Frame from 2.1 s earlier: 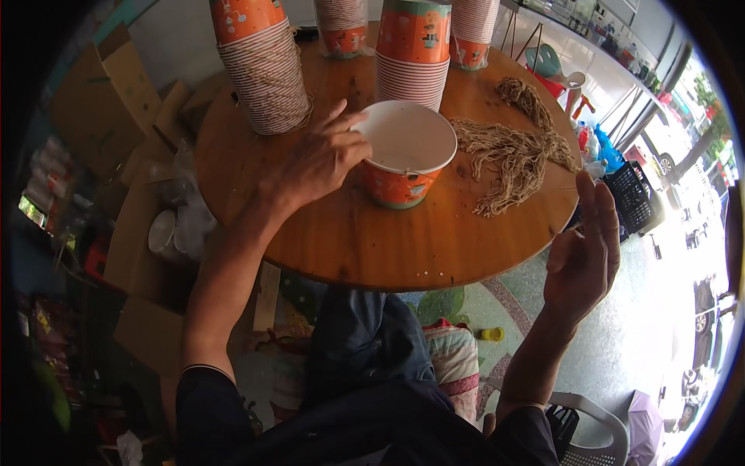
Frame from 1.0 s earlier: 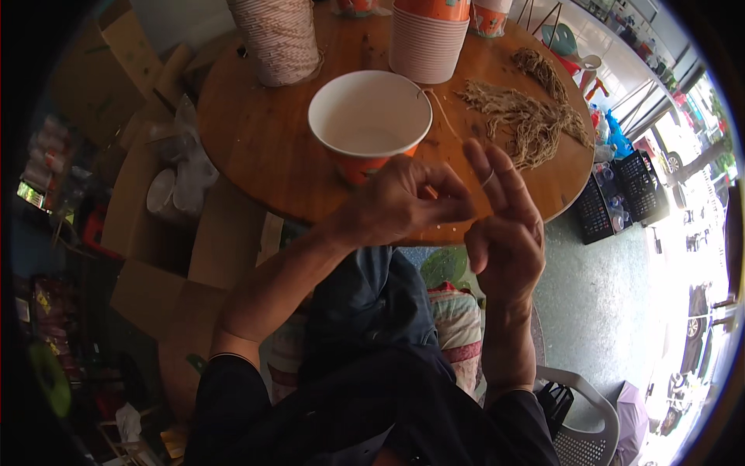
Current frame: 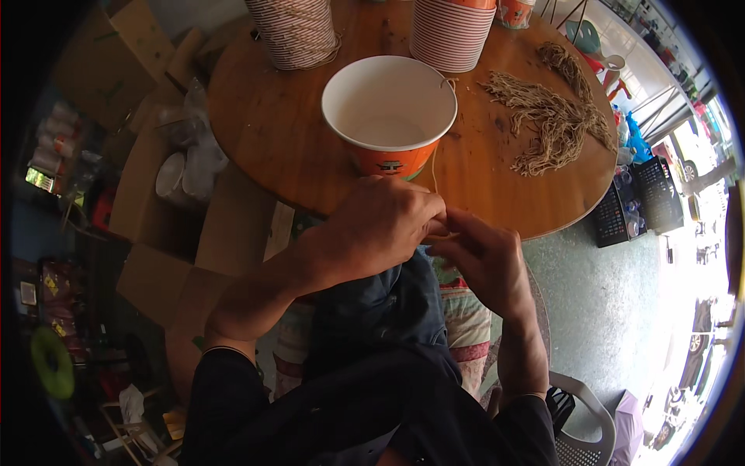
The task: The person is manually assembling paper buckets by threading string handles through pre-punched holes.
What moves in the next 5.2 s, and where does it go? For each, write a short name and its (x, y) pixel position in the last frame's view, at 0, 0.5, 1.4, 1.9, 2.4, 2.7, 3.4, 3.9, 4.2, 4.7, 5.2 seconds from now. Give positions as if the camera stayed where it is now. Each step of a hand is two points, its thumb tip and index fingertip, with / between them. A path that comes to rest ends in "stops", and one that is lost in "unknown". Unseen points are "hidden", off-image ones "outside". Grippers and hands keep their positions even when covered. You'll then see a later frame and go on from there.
orange paper bucket: (390, 116) (390, 116) (414, 138) (423, 136) (425, 137) (426, 139) (427, 141) (417, 132) (413, 138) (417, 146) (417, 146)
piece of twine: (435, 181) (453, 167) (438, 181) (442, 187) (434, 193) (437, 192) (444, 189) (433, 187) (426, 191) (420, 157) (449, 160)
left hand: (437, 223)/(430, 217) (361, 150)/(376, 114) (405, 173)/(415, 130) (425, 192)/(439, 149) (424, 195)/(442, 155) (424, 198)/(442, 161) (438, 176)/(453, 170) (437, 177)/(431, 176) (418, 174)/(413, 174) (413, 127)/(409, 134) (434, 163)/(432, 159)
right hand: (447, 238)/(446, 211) (465, 213)/(460, 216) (441, 196)/(444, 193) (447, 201)/(450, 198) (443, 203)/(446, 200) (441, 204)/(443, 198) (449, 204)/(449, 195) (462, 205)/(464, 189) (500, 166)/(495, 135) (428, 179)/(427, 177) (431, 186)/(435, 178)

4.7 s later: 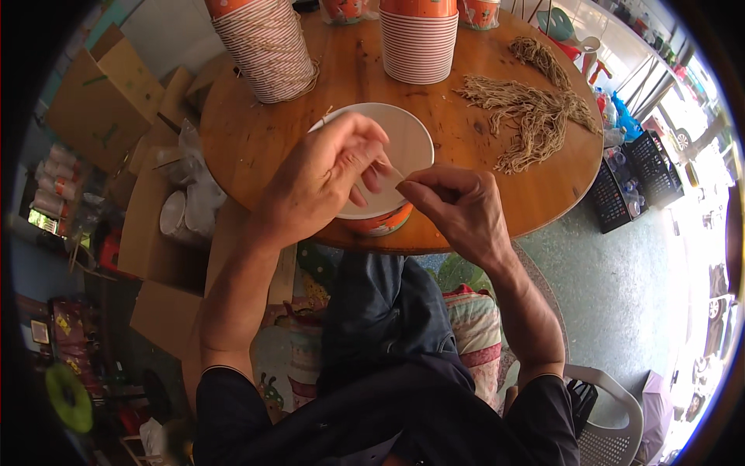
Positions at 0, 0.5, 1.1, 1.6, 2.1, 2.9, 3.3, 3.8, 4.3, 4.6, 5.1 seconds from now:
orange paper bucket: (390, 163) (390, 163) (412, 144) (460, 197) (451, 182) (357, 169) stops
piece of twine: (396, 172) (424, 171) (447, 175) (440, 172) (441, 163) (352, 176) (365, 169) (363, 204) (370, 198) (374, 187) (397, 152)
left hand: (383, 146)/(382, 152) (409, 177)/(407, 173) (430, 180)/(428, 183) (445, 191)/(442, 189) (437, 170)/(433, 174) (343, 182)/(347, 184) (355, 181)/(357, 182) (350, 192)/(347, 171) (362, 204)/(364, 172) (360, 202)/(367, 190) (354, 205)/(357, 201)
right hand: (407, 192)/(407, 190) (412, 198)/(414, 190) (465, 157)/(468, 148) (461, 158)/(464, 157) (439, 203)/(439, 171) (365, 226)/(357, 189) (384, 198)/(382, 194) (390, 204)/(388, 195) (386, 208)/(384, 202) (385, 201)/(379, 194) (376, 204)/(374, 194)

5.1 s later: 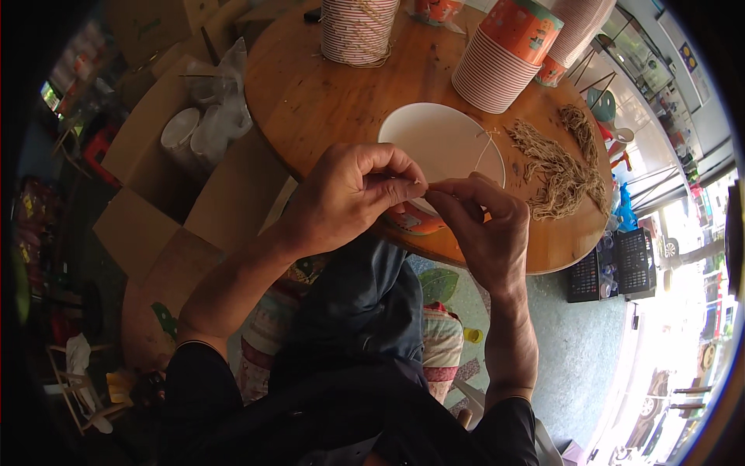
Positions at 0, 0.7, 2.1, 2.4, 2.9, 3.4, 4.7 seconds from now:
left hand: (419, 190)/(422, 187) (416, 183)/(411, 166) (412, 175)/(413, 170) (414, 178)/(415, 174) (414, 182)/(420, 176) (405, 184)/(413, 176) (425, 173)/(424, 174)
right hand: (436, 198)/(436, 188) (433, 194)/(442, 192) (432, 191)/(439, 189) (436, 193)/(438, 188) (437, 193)/(439, 189) (432, 197)/(438, 193) (450, 193)/(456, 191)

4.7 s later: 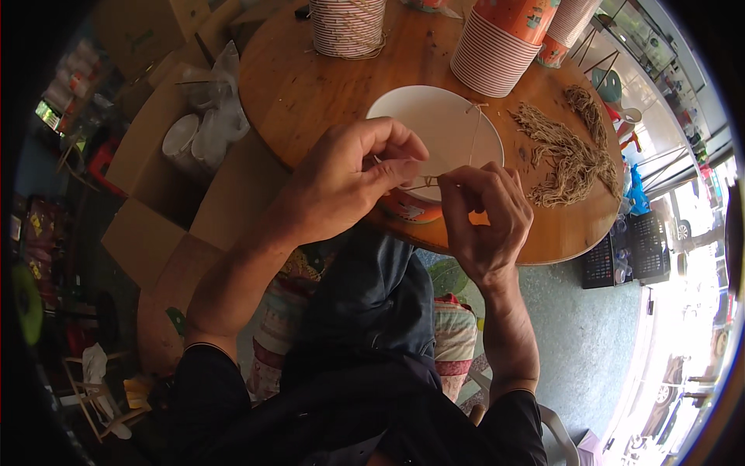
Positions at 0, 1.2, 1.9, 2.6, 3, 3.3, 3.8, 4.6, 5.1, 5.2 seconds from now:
orange paper bucket: (436, 151) (431, 167) outside outside outside outside stops
orange paper bucket: (514, 17) (514, 17) (514, 17) (514, 17) (514, 17) (514, 17) (517, 5) outside (435, 100) (414, 92)
piece of twine: (471, 151) (435, 155) hidden hidden hidden hidden hidden hidden hidden hidden
left hand: (420, 164)/(420, 165) (390, 134)/(382, 126) (306, 43)/(303, 41) (341, 109)/(332, 97) (336, 114)/(331, 103) (340, 112)/(336, 107) (369, 94)/(367, 81) (504, 45)/(499, 29) (436, 125)/(432, 101) (421, 140)/(423, 119)
right hand: (450, 184)/(455, 181) (472, 191)/(501, 180) outside unknown

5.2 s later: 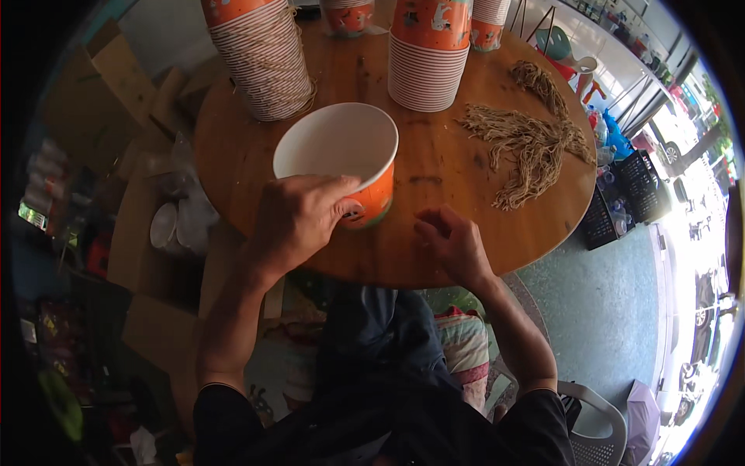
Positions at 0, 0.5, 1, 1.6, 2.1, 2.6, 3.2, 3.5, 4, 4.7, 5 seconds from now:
orange paper bucket: (341, 161) (360, 175) (356, 174) (356, 174) (356, 174) (356, 174) (356, 174) (356, 174) (348, 183) (355, 195) (355, 193)
piece of twine: hidden hidden hidden hidden (509, 166) hidden hidden hidden hidden (497, 259) (498, 264)
left hand: (363, 205)/(358, 184) (366, 229)/(367, 190) (355, 267)/(356, 261) (406, 274)/(413, 268) (451, 272)/(458, 252) (514, 261)/(525, 233) (488, 298)/(501, 279) (310, 229)/(301, 181) (344, 222)/(340, 211) (331, 179)/(335, 172) (333, 183)/(341, 168)
right hand: (424, 221)/(423, 217) (507, 231)/(507, 224) (513, 164)/(513, 159) (509, 148)/(510, 145) (518, 150)/(516, 145) unknown

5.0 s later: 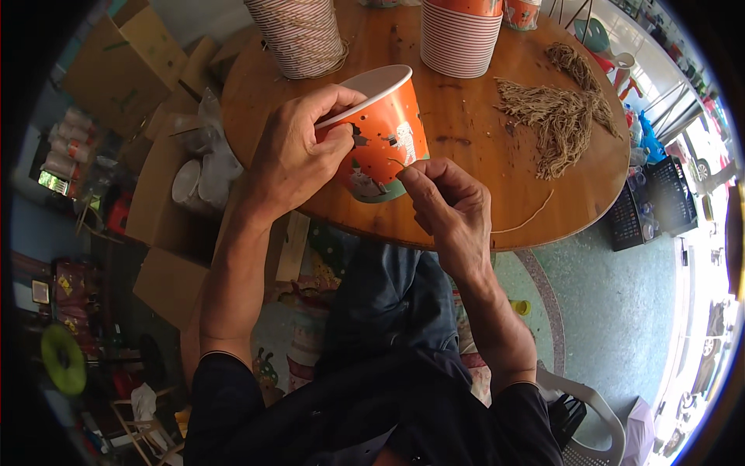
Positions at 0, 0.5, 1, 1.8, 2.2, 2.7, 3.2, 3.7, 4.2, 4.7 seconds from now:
orange paper bucket: (376, 135) (383, 129) (403, 131) (403, 131) (404, 136) (405, 135) (406, 133) (404, 135) (399, 132) (409, 141)
piece of twine: (524, 221) (524, 221) (533, 217) (529, 223) (529, 221) (526, 222) (524, 222) (525, 223) (531, 216) (436, 153)
left hand: (354, 120)/(363, 108) (412, 186)/(442, 157) (425, 205)/(436, 192) (413, 208)/(425, 187) (420, 184)/(425, 148) (421, 183)/(424, 149) (419, 177)/(424, 148) (428, 155)/(433, 149) (424, 149)/(420, 151) (414, 107)/(399, 106)
right hand: (407, 173)/(401, 179) (431, 199)/(426, 197) (451, 221)/(449, 220) (434, 215)/(425, 213) (448, 190)/(446, 189) (443, 187)/(445, 184) (440, 182)/(442, 176) (438, 176)/(443, 175) (436, 180)/(446, 148) (434, 159)/(423, 163)

